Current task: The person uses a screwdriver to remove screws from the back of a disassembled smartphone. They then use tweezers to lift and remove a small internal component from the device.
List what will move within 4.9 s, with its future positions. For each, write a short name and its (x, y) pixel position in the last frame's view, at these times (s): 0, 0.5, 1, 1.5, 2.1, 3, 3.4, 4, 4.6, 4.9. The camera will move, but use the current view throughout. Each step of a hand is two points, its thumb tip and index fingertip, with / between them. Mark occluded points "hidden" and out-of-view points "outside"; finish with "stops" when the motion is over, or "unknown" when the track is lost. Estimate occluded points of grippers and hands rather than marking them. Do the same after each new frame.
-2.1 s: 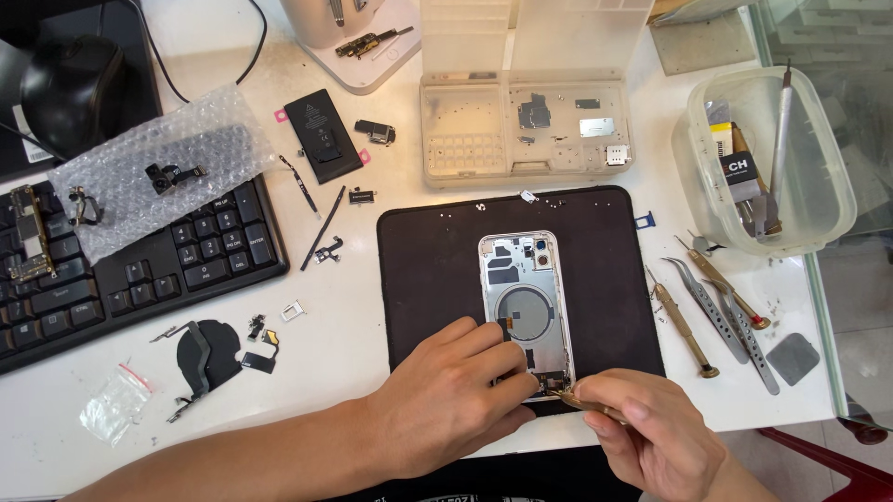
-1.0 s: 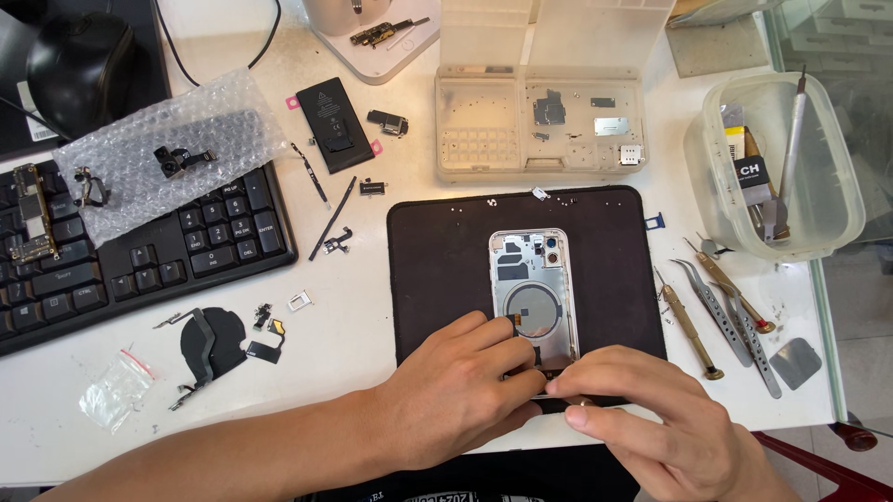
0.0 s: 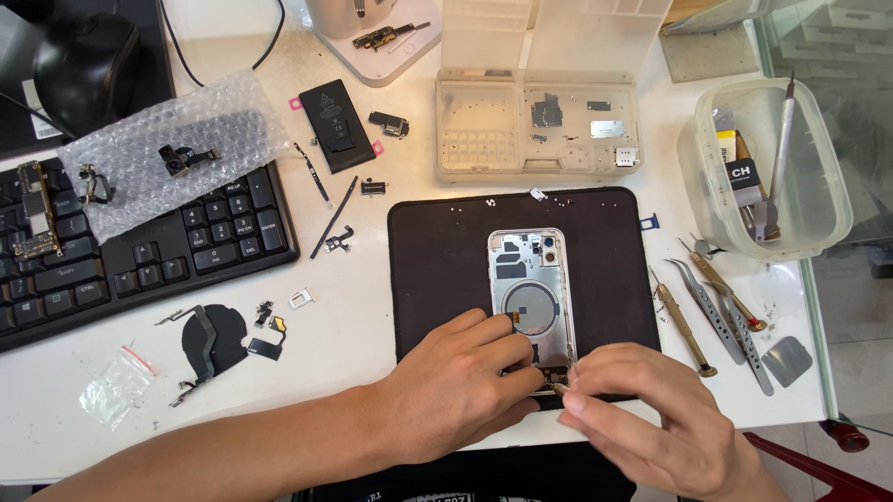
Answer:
gold screwdriver with blue band: (567, 395) (574, 400) (563, 408) (567, 410) (558, 220) (611, 337) (609, 337) (608, 336) (603, 339) (602, 340)
left hand: (527, 416)/(528, 387) (511, 420)/(521, 402) (514, 425)/(524, 405) (521, 426)/(532, 404) (525, 423)/(527, 403) (535, 374)/(523, 359) (527, 366)/(519, 358) (524, 364)/(515, 358) (522, 371)/(512, 363) (523, 372)/(512, 363)
right hand: (569, 414)/(568, 393) (568, 417)/(570, 402) (569, 424)/(562, 413) (577, 428)/(567, 415) (550, 240)/(579, 202) (627, 339)/(647, 289) (627, 338)/(647, 291) (624, 337)/(644, 292) (616, 337)/(637, 292) (614, 336)/(634, 292)

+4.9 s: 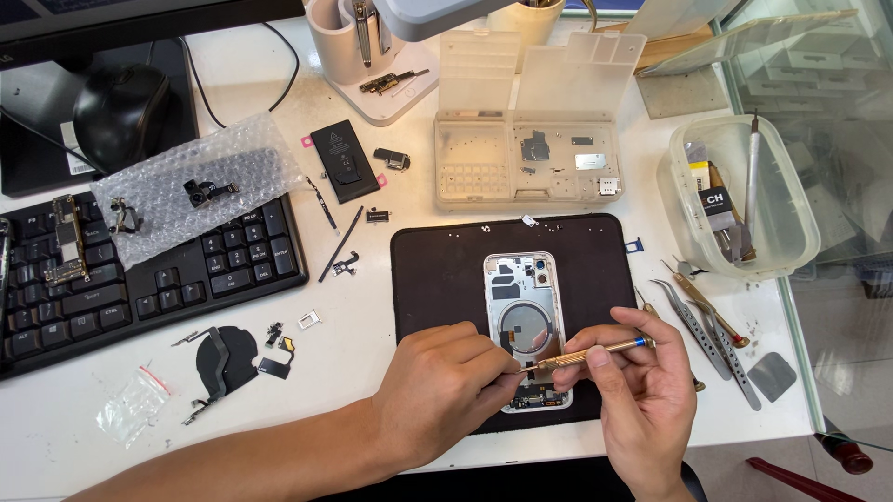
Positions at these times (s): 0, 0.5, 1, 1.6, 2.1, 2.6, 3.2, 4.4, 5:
gold screwdriver with blue band: (587, 356) (586, 355) (623, 371) (618, 407) (613, 402) (608, 398) (604, 399) (585, 399) (576, 398)
left hand: (515, 387)/(505, 379) (518, 388)/(503, 382) (526, 398)/(510, 380) (530, 429)/(533, 400) (532, 435)/(533, 398) (529, 434)/(527, 400) (527, 435)/(528, 401) (526, 436)/(525, 401) (479, 425)/(494, 382)
right hand: (599, 352)/(614, 310) (598, 351)/(614, 310) (642, 368)/(682, 325) (625, 411)/(661, 379) (619, 403)/(647, 376) (608, 402)/(631, 372) (606, 405)/(630, 374) (589, 415)/(591, 390) (586, 417)/(582, 397)

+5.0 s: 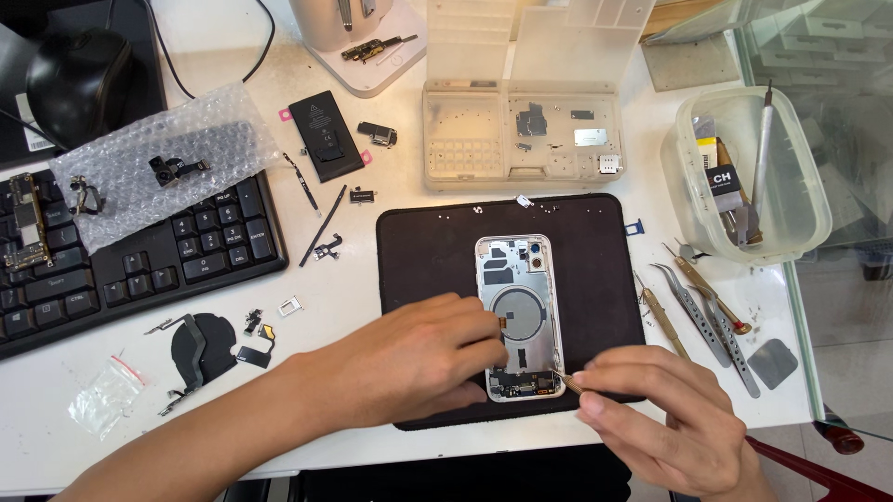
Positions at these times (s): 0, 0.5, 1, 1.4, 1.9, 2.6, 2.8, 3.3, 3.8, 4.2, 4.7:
opened white smartphone housing: (520, 318) (526, 316) (526, 316) (526, 314) (528, 314) (525, 314) (524, 314) (524, 315) (525, 329) (500, 328) (491, 304)
gold screwdriver with blue band: (578, 386) (584, 386) (592, 398) (595, 398) (597, 391) (682, 340) (675, 337) (633, 307) (629, 304) (616, 307) (611, 317)
left hand: (475, 411)/(492, 368) (475, 386)/(470, 376) (473, 384)/(470, 374) (476, 384)/(477, 373) (477, 382)/(480, 371) (455, 380)/(473, 370) (455, 378)/(467, 372) (464, 383)/(455, 379) (475, 417)/(472, 406) (470, 412)/(481, 392) (470, 325)/(493, 291)
right hand: (587, 405)/(585, 387) (586, 402)/(579, 384) (586, 414)/(580, 392) (583, 415)/(577, 391) (586, 403)/(590, 386) (691, 332)/(767, 276) (678, 327)/(738, 270) (622, 327)/(645, 274) (620, 314)/(630, 279) (608, 314)/(621, 286) (607, 324)/(612, 302)

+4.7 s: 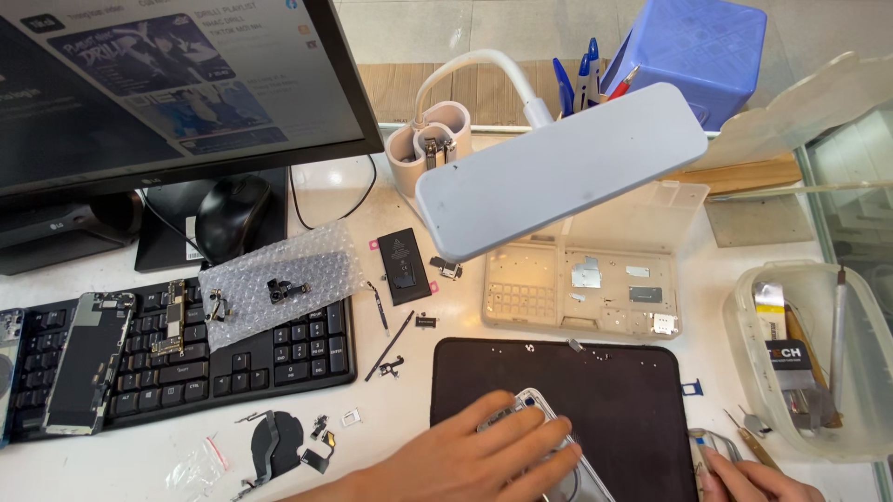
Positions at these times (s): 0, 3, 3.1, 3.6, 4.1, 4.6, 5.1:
opened white smartphone housing: (554, 467) hidden (556, 420) (550, 469) (553, 469) (551, 463) (551, 460)
gold screwdriver with blue band: (707, 467) hidden (718, 437) (740, 487) (736, 488) (733, 477) (734, 488)
left hand: (531, 485)/(557, 451) (525, 413)/(535, 389) (522, 420)/(538, 388) outside/(544, 423) outside/(535, 426) outside/(535, 420) outside/(536, 418)
right hand: (702, 474)/(708, 449) (701, 439)/(701, 416) (719, 446)/(721, 422) (731, 483)/(744, 457) (723, 476)/(737, 453) (718, 470)/(729, 445) (765, 470)/(779, 446)

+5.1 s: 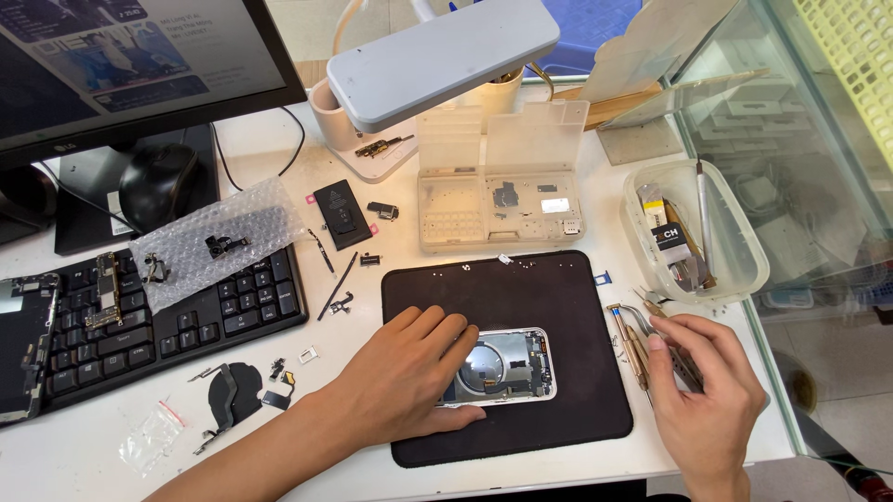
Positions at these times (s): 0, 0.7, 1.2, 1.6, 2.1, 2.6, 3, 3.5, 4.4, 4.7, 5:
opened white smartphone housing: (481, 368) (498, 391) (507, 377) stops
gold screwdriver with red band: (670, 325) (670, 325) (679, 335) (674, 331) (689, 341) (790, 361) (621, 268) (509, 258) (627, 309) (658, 365) (653, 367)
left hand: (477, 418)/(465, 335) (473, 426)/(508, 365) (453, 380)/(469, 352) (460, 390)/(470, 363) (453, 394)/(464, 373) (469, 390)/(457, 382) (467, 389)/(453, 382) (455, 413)/(446, 405) (456, 407)/(443, 402) (457, 403)/(450, 395) (461, 404)/(453, 394)
right hand: (655, 338)/(662, 314) (570, 406)/(572, 368) (684, 372)/(689, 349) (692, 362)/(698, 341) (707, 358)/(707, 340) (789, 372)/(797, 369) (617, 264)/(621, 229) (483, 264)/(496, 240) (591, 309)/(628, 250) (628, 358)/(678, 308) (623, 359)/(667, 308)

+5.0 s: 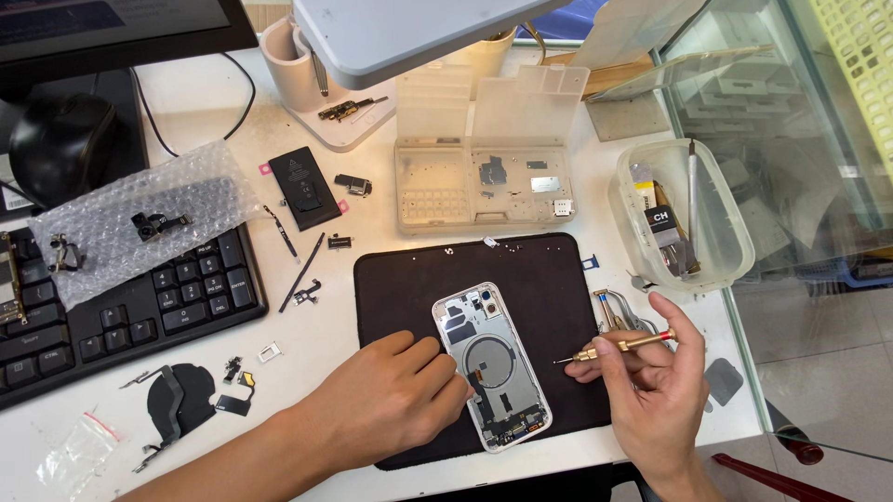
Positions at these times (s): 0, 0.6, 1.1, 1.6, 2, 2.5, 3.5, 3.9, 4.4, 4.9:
gold screwdriver with red band: (617, 347) (621, 349) (620, 360) (633, 368) (605, 428) (600, 429) (576, 433) (573, 438) stops
left hand: (442, 401)/(433, 391) (444, 399)/(432, 392) (450, 396)/(434, 392) (451, 400)/(435, 393) (467, 444)/(479, 417) (464, 437)/(470, 420) (462, 438)/(468, 420) (462, 440)/(469, 422) (468, 445)/(481, 416) (470, 449)/(478, 416)
right hand: (604, 346)/(649, 294) (609, 351)/(655, 298) (605, 362)/(657, 313) (620, 370)/(685, 326) (593, 429)/(641, 403) (580, 431)/(628, 407) (586, 443)/(593, 424) (561, 446)/(590, 431) (582, 435)/(593, 420) (564, 456)/(586, 431)

